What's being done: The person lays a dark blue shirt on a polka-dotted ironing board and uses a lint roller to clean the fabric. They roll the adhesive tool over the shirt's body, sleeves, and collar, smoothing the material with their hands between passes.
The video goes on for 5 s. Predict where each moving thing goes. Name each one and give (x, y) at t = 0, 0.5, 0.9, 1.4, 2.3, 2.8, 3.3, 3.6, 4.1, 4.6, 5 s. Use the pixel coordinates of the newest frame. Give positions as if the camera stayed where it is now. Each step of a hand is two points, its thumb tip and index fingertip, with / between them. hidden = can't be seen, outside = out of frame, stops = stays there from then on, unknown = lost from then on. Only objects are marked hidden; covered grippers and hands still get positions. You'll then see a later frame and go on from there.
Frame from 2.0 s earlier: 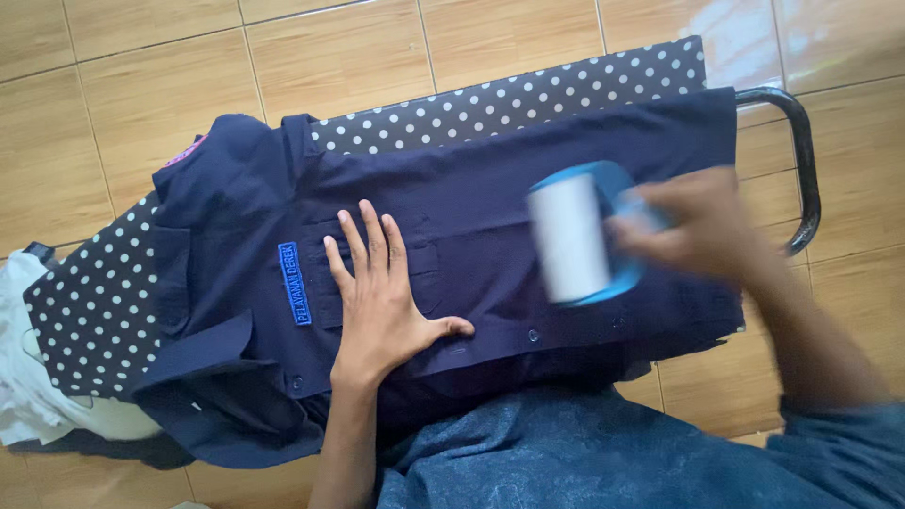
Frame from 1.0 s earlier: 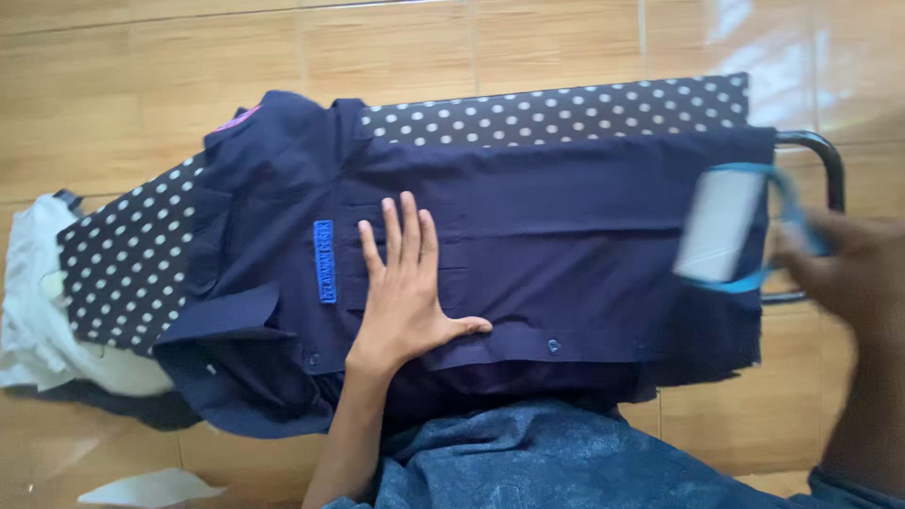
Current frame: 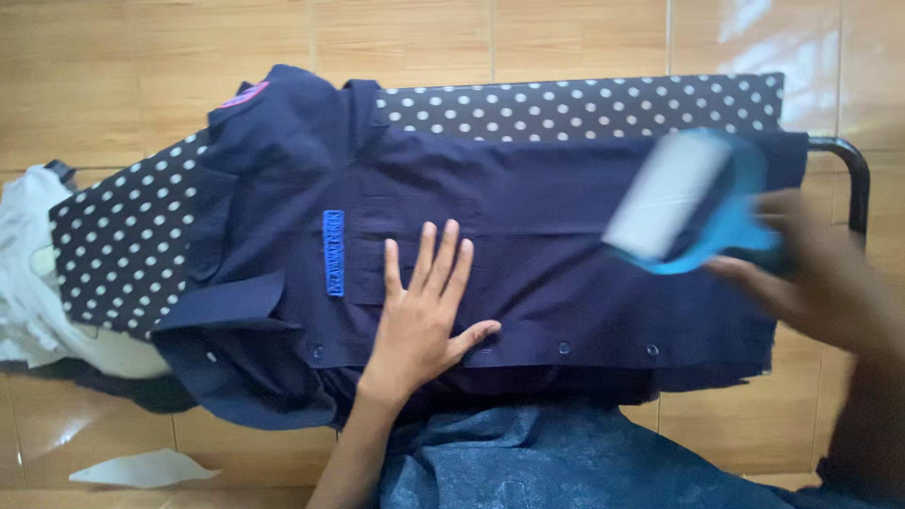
blue-handled lint roller: (693, 205) (403, 160) (278, 133) (377, 244) (306, 301) (364, 300) (508, 321) (469, 312) (651, 285) (540, 309) (633, 293)
left hand: (499, 327)/(466, 241) (485, 332)/(470, 275) (478, 329)/(465, 274) (296, 316)/(282, 307) (208, 360)/(210, 323) (273, 313)/(262, 300) (358, 311)/(324, 271) (415, 297)/(384, 248) (439, 306)/(381, 248) (470, 308)/(413, 249) (470, 310)/(414, 248)
right hand: (727, 267)/(757, 220) (432, 191)/(451, 145) (302, 160)/(323, 118) (406, 269)/(427, 229) (339, 329)/(349, 282) (394, 324)/(414, 291) (541, 362)/(562, 307) (482, 319)/(517, 300) (665, 288)/(687, 271) (561, 310)/(584, 296) (648, 293)/(660, 278)

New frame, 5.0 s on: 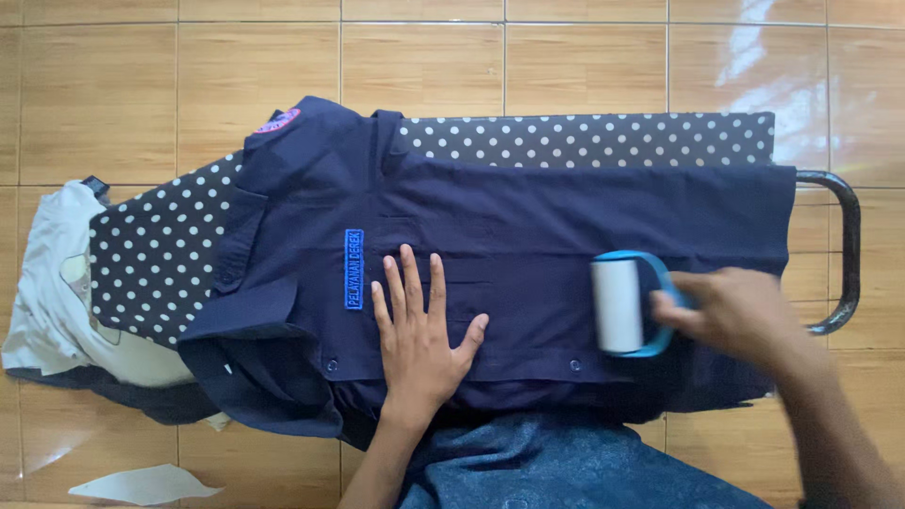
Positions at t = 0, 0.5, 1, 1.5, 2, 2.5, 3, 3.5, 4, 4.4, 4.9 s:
blue-handled lint roller: (639, 304) (833, 270) (504, 223) (782, 210) (548, 278) (721, 242) (718, 221) (670, 231) (829, 190) (506, 261) (712, 251)
left hand: (484, 317)/(432, 255) (485, 314)/(430, 252) (450, 281)/(405, 236) (445, 279)/(401, 234) (507, 320)/(463, 261) (501, 320)/(459, 263) (490, 326)/(458, 273) (490, 328)/(459, 269) (432, 329)/(400, 275) (366, 307)/(306, 278) (365, 305)/(307, 275)
right hand: (654, 303)/(664, 290) (825, 263)/(834, 270) (513, 202)/(543, 212) (814, 193)/(808, 222) (566, 256)/(580, 259) (745, 225)/(748, 232) (760, 210)/(768, 239) (685, 203)/(698, 223) (774, 208)/(767, 225) (513, 236)/(539, 252) (744, 229)/(753, 264)

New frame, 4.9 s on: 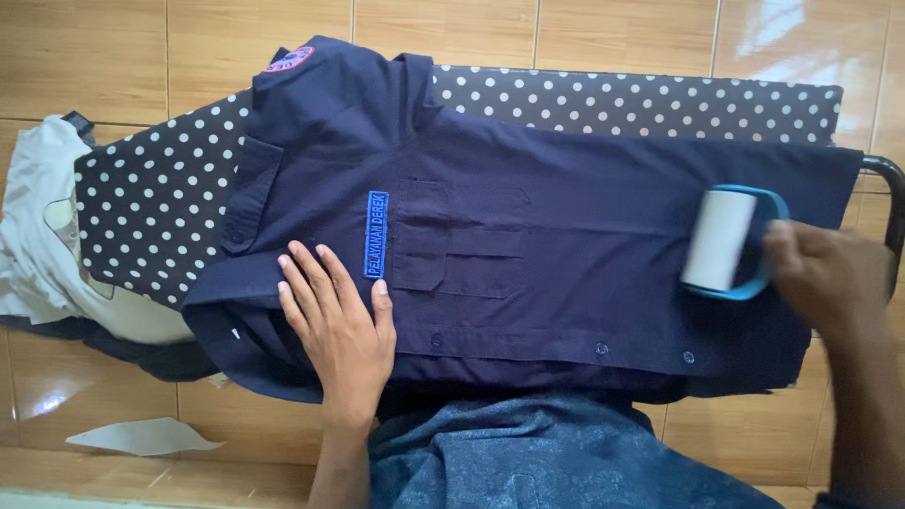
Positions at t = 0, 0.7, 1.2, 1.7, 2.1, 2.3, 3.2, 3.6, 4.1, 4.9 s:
blue-handled lint roller: (741, 245) (464, 273) (563, 262) (699, 271) (479, 312) (567, 302) (569, 297) (755, 294) (626, 300) (851, 266)
left hand: (380, 283)/(320, 248) (410, 292)/(320, 249) (410, 293)/(319, 248) (408, 292)/(317, 247) (388, 290)/(320, 248) (391, 288)/(320, 247) (489, 273)/(457, 215) (490, 273)/(458, 215) (479, 278)/(441, 207) (479, 277)/(437, 209)
right hand: (780, 224)/(783, 261) (484, 255)/(505, 261) (592, 239)/(603, 257) (739, 257)/(743, 284) (489, 289)/(513, 299) (592, 278)/(606, 292) (585, 270)/(614, 291) (788, 272)/(789, 306) (664, 268)/(673, 290) (857, 246)/(850, 290)

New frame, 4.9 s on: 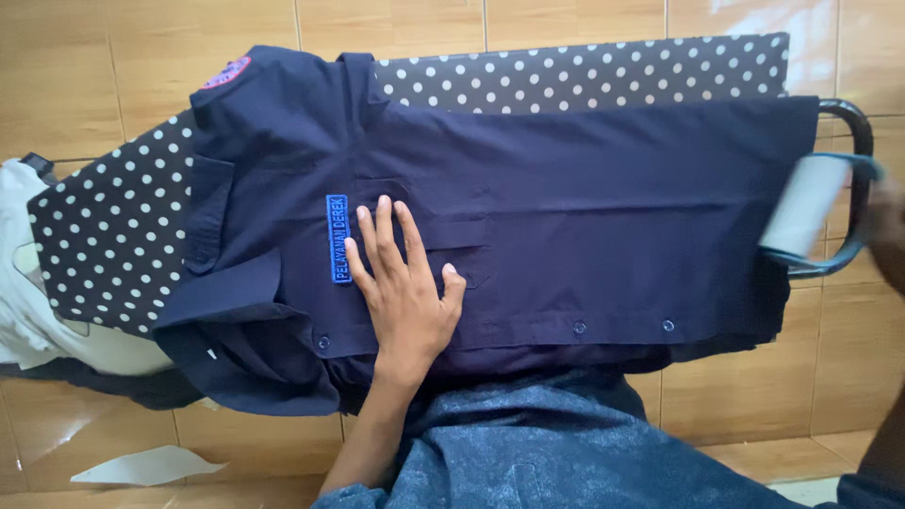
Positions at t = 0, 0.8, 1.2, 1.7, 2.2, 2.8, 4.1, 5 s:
blue-handled lint roller: (829, 216) (570, 160) (820, 163) (604, 185) (474, 203) (299, 226) (297, 266) (202, 197)
left hand: (448, 267)/(396, 203) (450, 270)/(400, 202) (449, 270)/(399, 203) (449, 271)/(399, 203) (397, 287)/(337, 235) (283, 308)/(276, 304) (232, 307)/(231, 290) (271, 314)/(275, 304)
right hand: (832, 195)/(829, 241) (593, 120)/(626, 159) (834, 158)/(826, 212) (632, 142)/(655, 184) unknown

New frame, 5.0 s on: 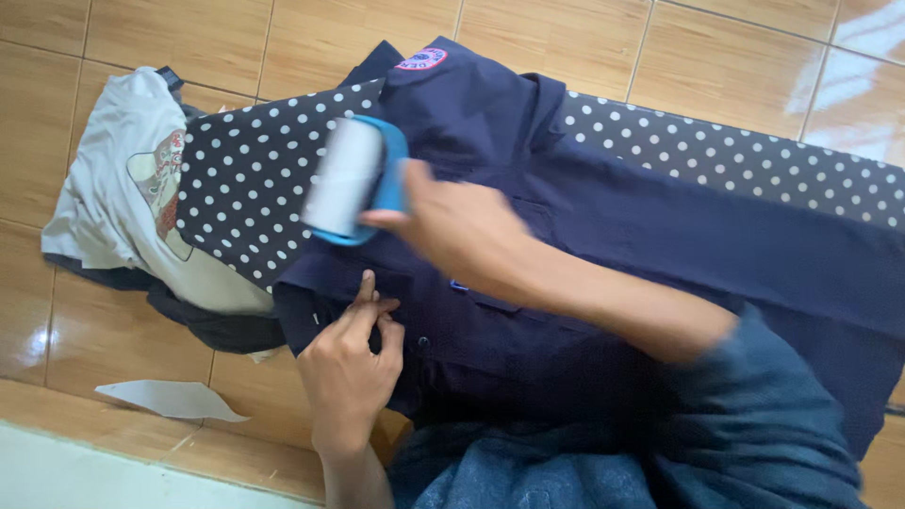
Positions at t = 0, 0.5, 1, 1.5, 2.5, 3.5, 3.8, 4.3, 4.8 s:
blue-handled lint roller: (363, 184) (365, 133) (523, 178) (633, 219) (673, 298) (676, 333) (704, 326) (797, 352) (726, 315)
left hand: (383, 313)/(387, 303) (383, 300)/(389, 289) (442, 258)/(403, 196) (447, 260)/(401, 204) (523, 289)/(475, 213) (539, 293)/(498, 214) (540, 297)/(499, 215) (496, 300)/(446, 230) (500, 294)/(443, 220)
right hand: (376, 220)/(425, 193) (365, 171)/(417, 145) (530, 208)/(576, 181) (637, 252)/(684, 238) (694, 316)/(726, 299) (725, 335)/(740, 330) (730, 336)/(744, 319) (783, 392)/(821, 356) (731, 349)/(762, 327)

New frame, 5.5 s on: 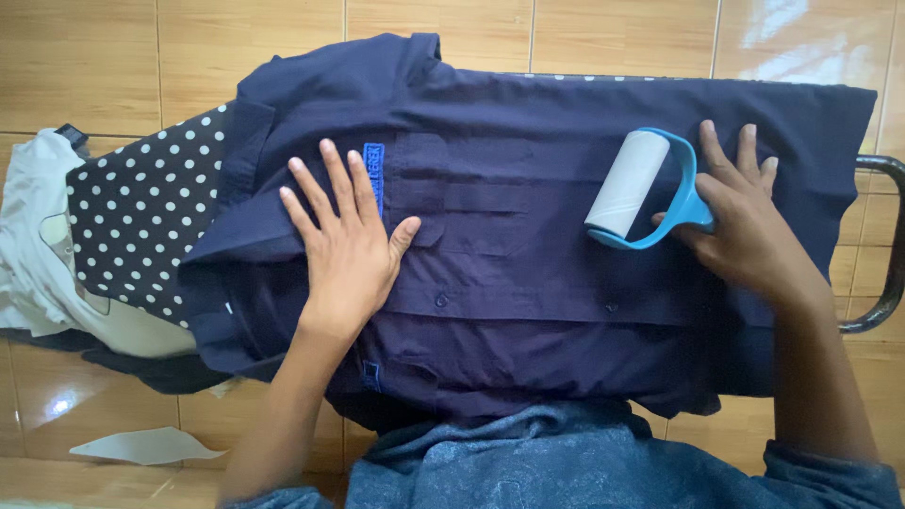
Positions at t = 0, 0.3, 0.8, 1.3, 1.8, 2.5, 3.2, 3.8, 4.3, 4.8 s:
blue-handled lint roller: (649, 192) (651, 182) (663, 199) (644, 217) (641, 184) (570, 216) (410, 216) (666, 220) (573, 234) (796, 243)
left hand: (418, 218)/(349, 155) (418, 209)/(352, 145) (410, 230)/(359, 161) (386, 243)/(356, 175) (383, 214)/(352, 140) (351, 226)/(320, 185) (344, 211)/(309, 185) (365, 216)/(309, 184) (457, 235)/(449, 179) (461, 235)/(449, 179)
right hand: (658, 233)/(667, 197) (650, 223)/(663, 181) (673, 238)/(669, 195) (654, 252)/(658, 225) (651, 219)/(663, 207) (604, 237)/(600, 208) (460, 205)/(466, 199) (706, 244)/(714, 224) (630, 227)/(632, 221) (833, 260)/(842, 263)

